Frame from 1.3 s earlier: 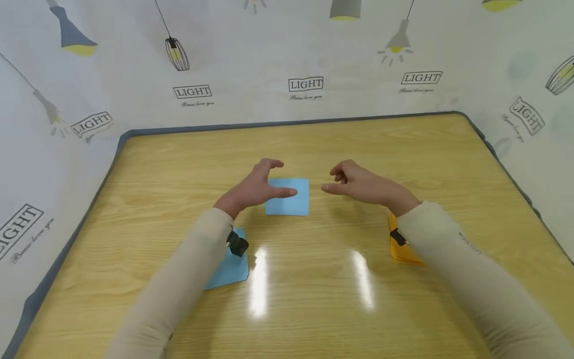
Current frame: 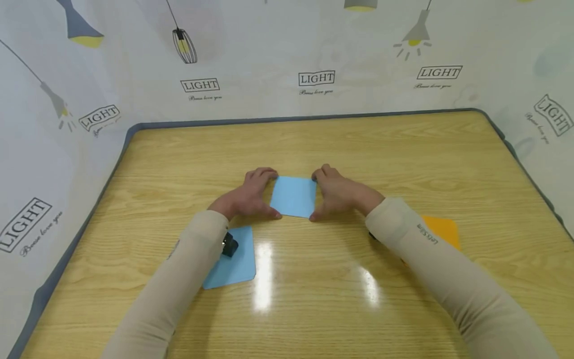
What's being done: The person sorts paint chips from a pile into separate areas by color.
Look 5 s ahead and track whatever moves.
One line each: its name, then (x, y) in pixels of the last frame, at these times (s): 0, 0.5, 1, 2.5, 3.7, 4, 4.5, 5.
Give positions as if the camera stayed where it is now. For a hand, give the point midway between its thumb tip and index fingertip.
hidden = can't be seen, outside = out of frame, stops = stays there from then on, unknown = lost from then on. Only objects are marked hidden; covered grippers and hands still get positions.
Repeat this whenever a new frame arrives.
light blue square paint chip: (293, 196) (293, 200) (293, 200) (293, 200) (291, 190) (282, 189) (238, 216) (221, 248)
left hand: (281, 194) (281, 195) (281, 197) (281, 198) (278, 189) (268, 188) (224, 217) (206, 250)
right hand: (311, 196) (311, 198) (309, 199) (311, 199) (310, 191) (301, 191) (259, 216) (239, 243)

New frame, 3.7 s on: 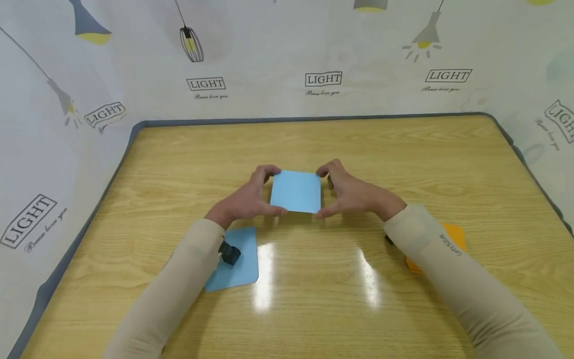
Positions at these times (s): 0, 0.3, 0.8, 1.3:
light blue square paint chip: (296, 191) (286, 190) (240, 218) (222, 250)
left hand: (283, 190) (273, 189) (228, 218) (210, 250)
right hand: (315, 193) (306, 193) (264, 217) (243, 244)

